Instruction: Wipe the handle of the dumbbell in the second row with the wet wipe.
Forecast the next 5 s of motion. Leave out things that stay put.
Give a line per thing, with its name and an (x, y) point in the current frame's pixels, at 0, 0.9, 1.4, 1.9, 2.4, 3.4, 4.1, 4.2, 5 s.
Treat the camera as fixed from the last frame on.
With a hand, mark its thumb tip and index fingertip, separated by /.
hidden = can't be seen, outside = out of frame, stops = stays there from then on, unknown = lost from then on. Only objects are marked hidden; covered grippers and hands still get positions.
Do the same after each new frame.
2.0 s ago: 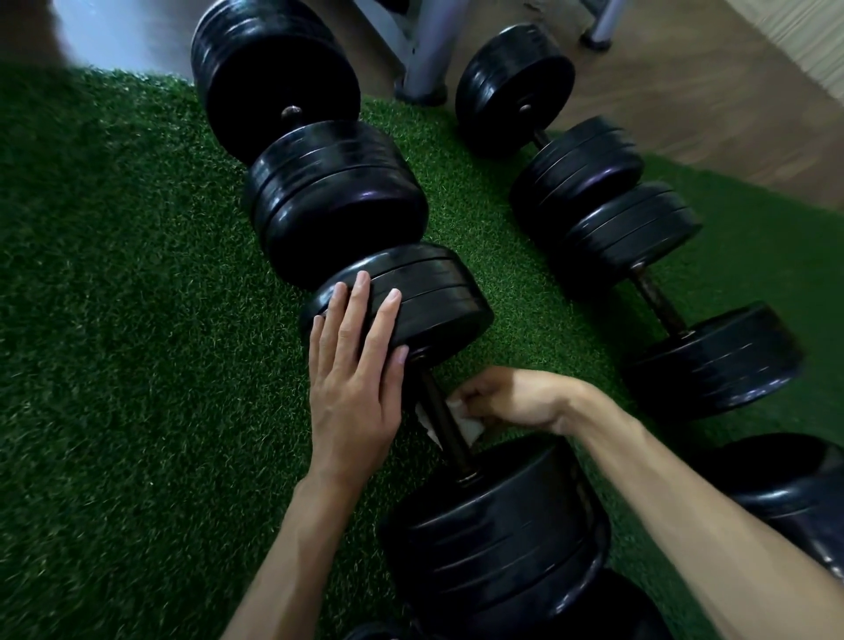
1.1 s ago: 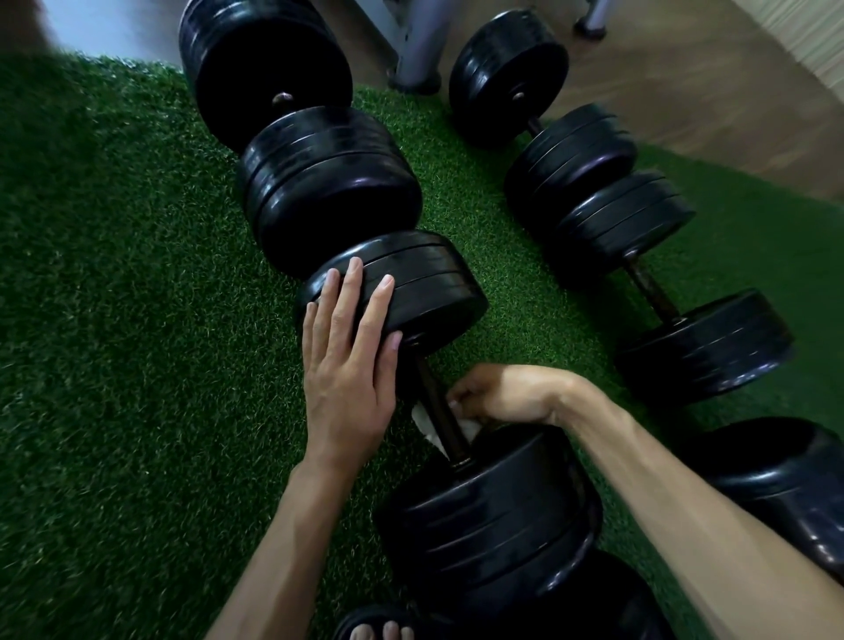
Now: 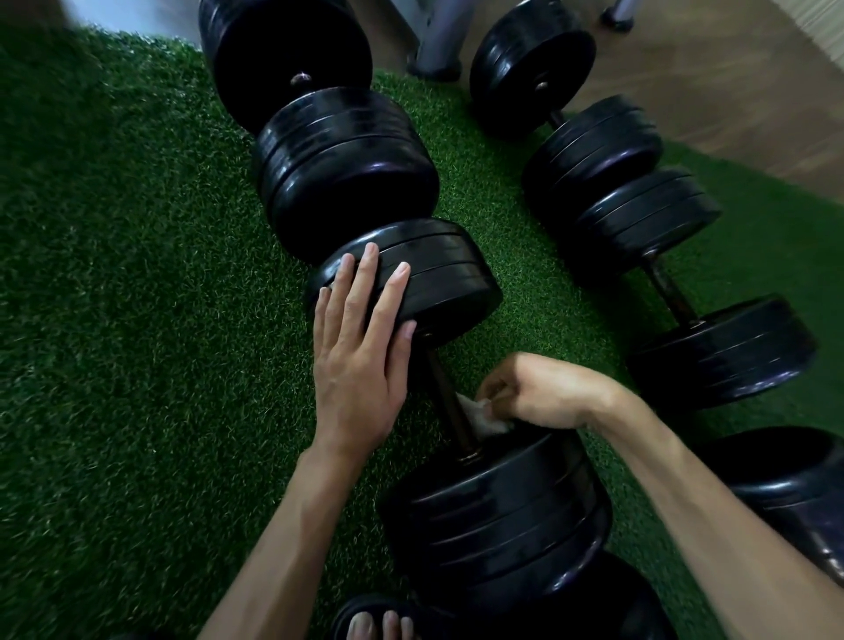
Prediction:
white crumpled wet wipe: (483, 416) (466, 400) (439, 426) (444, 450) (487, 425) (449, 450) (482, 428) (487, 444) (480, 343)
left hand: (404, 315)/(391, 264) (412, 369)/(402, 332) (434, 426)/(424, 428) (458, 453)/(451, 462) (503, 423)/(496, 418) (457, 443)/(461, 439) (486, 435)/(484, 428) (491, 453)/(487, 445) (412, 327)/(414, 310)
right hand: (481, 413)/(478, 420) (483, 393)/(464, 394) (471, 371)/(468, 371) (465, 368)/(459, 371) (475, 359)/(467, 362) (476, 355)/(468, 362) (476, 358)/(468, 365) (476, 357)/(468, 366) (482, 347)/(499, 345)

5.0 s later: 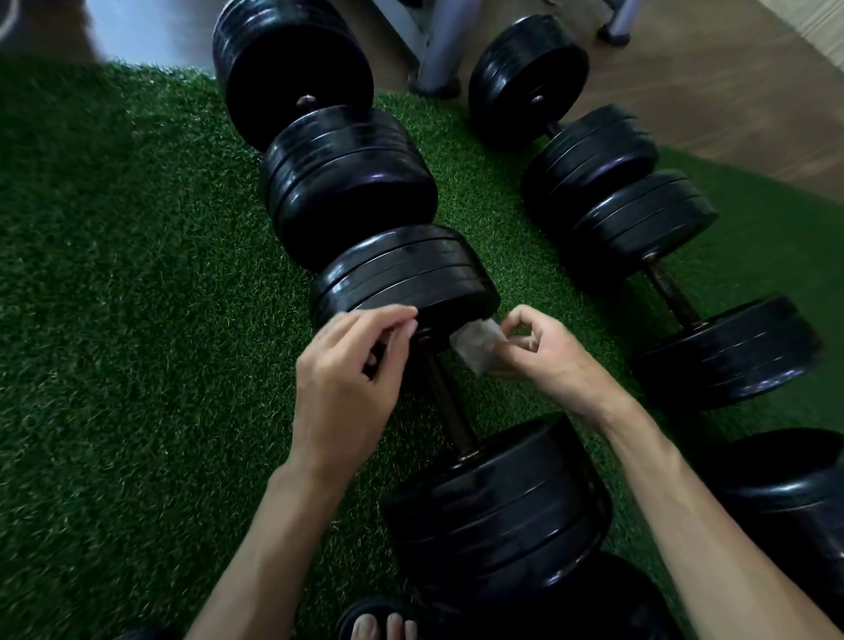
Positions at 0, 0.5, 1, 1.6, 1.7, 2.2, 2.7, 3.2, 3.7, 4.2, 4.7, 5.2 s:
white crumpled wet wipe: (477, 343) (458, 379) (467, 397) (473, 404) (459, 370) (460, 348) (439, 372) (432, 373) (443, 354) (468, 410) (455, 404) (432, 368)
left hand: (407, 326)/(410, 309) (404, 308)/(399, 260) stops
right hand: (480, 347)/(495, 345) (444, 364)/(462, 399) (451, 379)/(472, 413) (458, 386)/(469, 407) (444, 357)/(463, 381) (444, 334)/(460, 353) (439, 393)/(453, 394) (427, 381)/(435, 384) (435, 358)/(449, 366) (455, 413)/(465, 411) (457, 422)/(463, 416) (434, 386)/(435, 380)

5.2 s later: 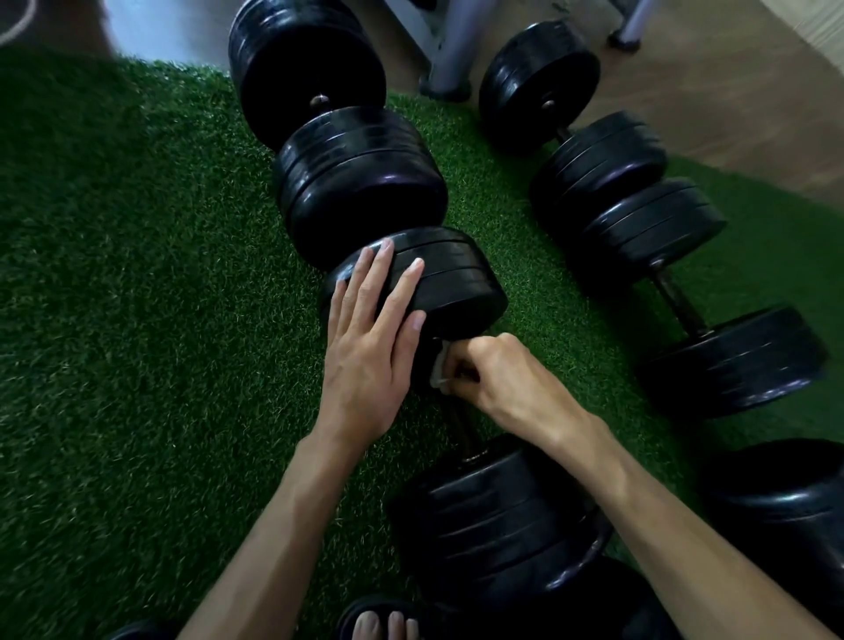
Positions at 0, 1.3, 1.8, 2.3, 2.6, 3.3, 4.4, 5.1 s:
white crumpled wet wipe: (440, 368) (401, 373) (437, 381) (438, 416) (439, 415) (453, 440) (432, 422) (428, 394)
left hand: (415, 308)/(409, 261) (412, 377)/(399, 387) (434, 401)/(450, 378) (452, 398)/(454, 385) (449, 407)/(446, 391) (460, 430)/(462, 428) (437, 408)/(444, 401) (431, 384)/(439, 376)
right hand: (441, 387)/(443, 380) (465, 357)/(458, 355) (472, 350)/(465, 354) (469, 352)/(463, 356) (470, 353)/(464, 357) (461, 360)/(457, 363) stops

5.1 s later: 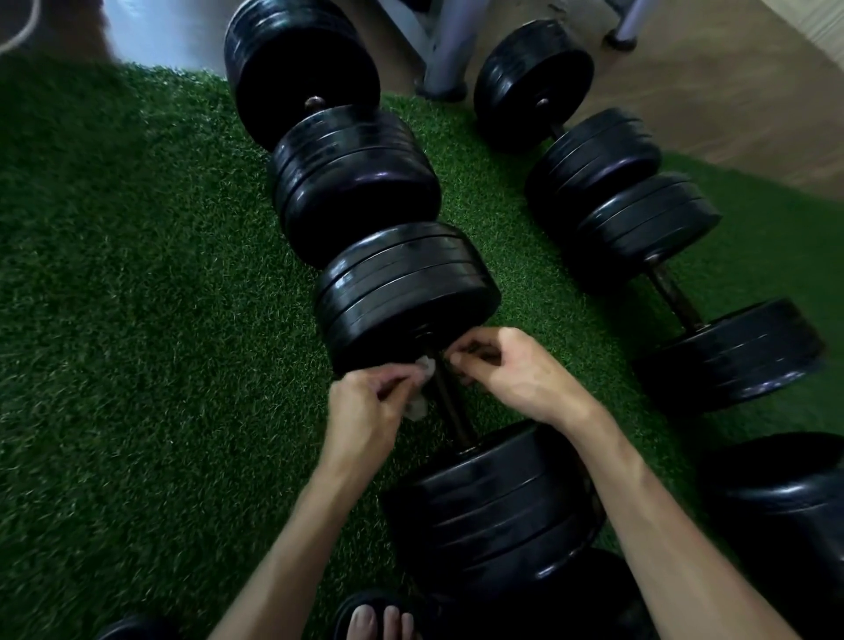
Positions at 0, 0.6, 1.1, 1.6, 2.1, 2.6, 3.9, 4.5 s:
white crumpled wet wipe: (419, 387) (405, 403) (437, 445) (425, 383) (426, 436) (435, 437) (450, 435) (474, 341)
left hand: (423, 378)/(431, 369) (400, 390)/(407, 389) (437, 437)/(436, 442) (411, 366)/(417, 368) (422, 415)/(423, 420) (434, 419)/(432, 427) (452, 428)/(453, 425) (413, 323)/(410, 289)
right hand: (450, 357)/(445, 359) (452, 357)/(443, 359) (452, 354)/(443, 356) (454, 353)/(446, 354) (451, 355)/(443, 355) (450, 356)/(443, 358) (466, 384)/(430, 371) (482, 348)/(479, 328)

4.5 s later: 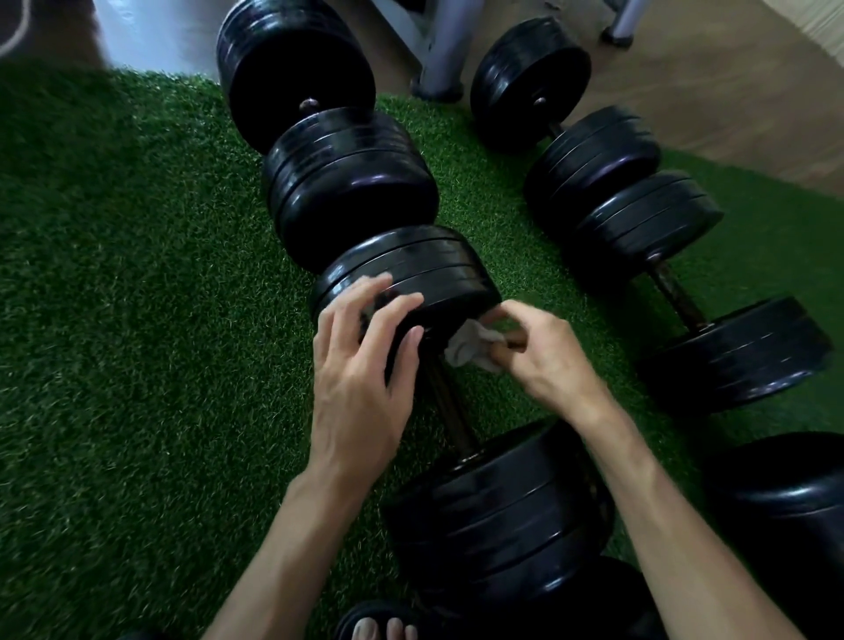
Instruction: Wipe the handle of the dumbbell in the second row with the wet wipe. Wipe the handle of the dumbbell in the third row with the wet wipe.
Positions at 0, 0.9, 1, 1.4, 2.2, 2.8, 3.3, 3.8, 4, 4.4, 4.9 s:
white crumpled wet wipe: (475, 346) (445, 373) (445, 373) (481, 410) (442, 295) (334, 50) (348, 103) (329, 113) (333, 120) (328, 118) (336, 134)
left hand: (412, 329)/(408, 294) (410, 333)/(395, 273) (411, 331)/(396, 272) (412, 332)/(397, 274) (344, 247)/(348, 218) (249, 7)/(256, 3) (292, 12)/outside (289, 23)/outside stops
right hand: (482, 353)/(479, 332) (432, 378)/(435, 385) (433, 372)/(445, 392) (472, 390)/(471, 398) (450, 281)/(439, 279) (332, 30)/(339, 39) (359, 94)/(358, 97) (319, 99)/(321, 117) (322, 106)/(326, 123) (323, 110)/(327, 118) (333, 133)/(330, 133)

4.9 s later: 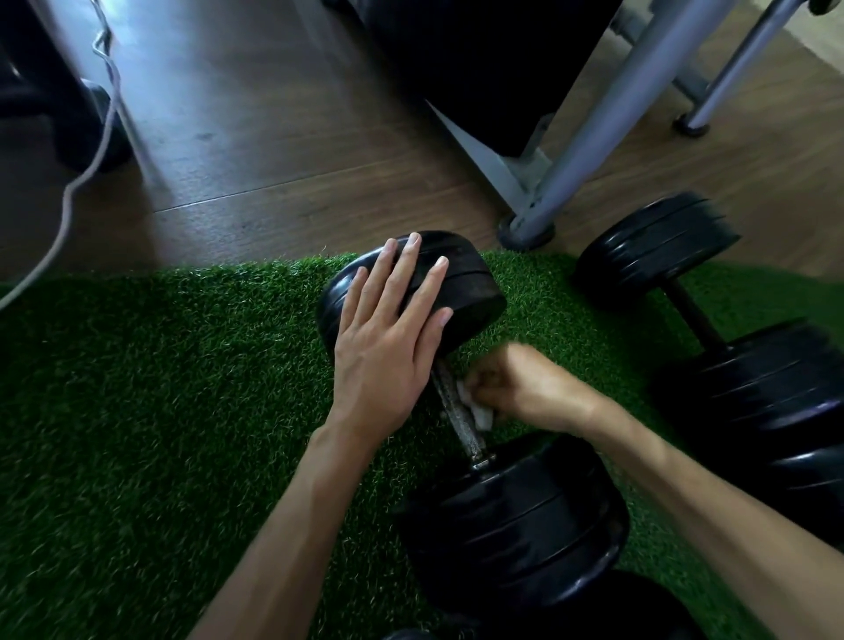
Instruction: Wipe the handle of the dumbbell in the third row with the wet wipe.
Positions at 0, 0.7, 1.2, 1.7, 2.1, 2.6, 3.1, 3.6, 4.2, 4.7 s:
white crumpled wet wipe: (475, 405) (493, 437) (458, 394) (443, 366) (499, 447) (484, 423) (456, 388) (422, 366) (430, 385) (438, 401)
left hand: (439, 305)/(433, 258) (438, 304)/(432, 258) (436, 305)/(431, 259) (436, 305)/(433, 258) (437, 306)/(433, 259) (438, 306)/(434, 261) (448, 401)/(446, 375) (425, 379)/(428, 360) (431, 386)/(436, 372) (441, 396)/(446, 383)
right hand: (468, 397)/(469, 409) (477, 434)/(481, 435) (455, 391)/(451, 395) (446, 366)/(439, 367) (483, 447)/(483, 445) (469, 416)/(467, 417) (461, 395)/(465, 370) (474, 364)/(470, 362) (466, 368)/(464, 369) (474, 366)/(470, 369)

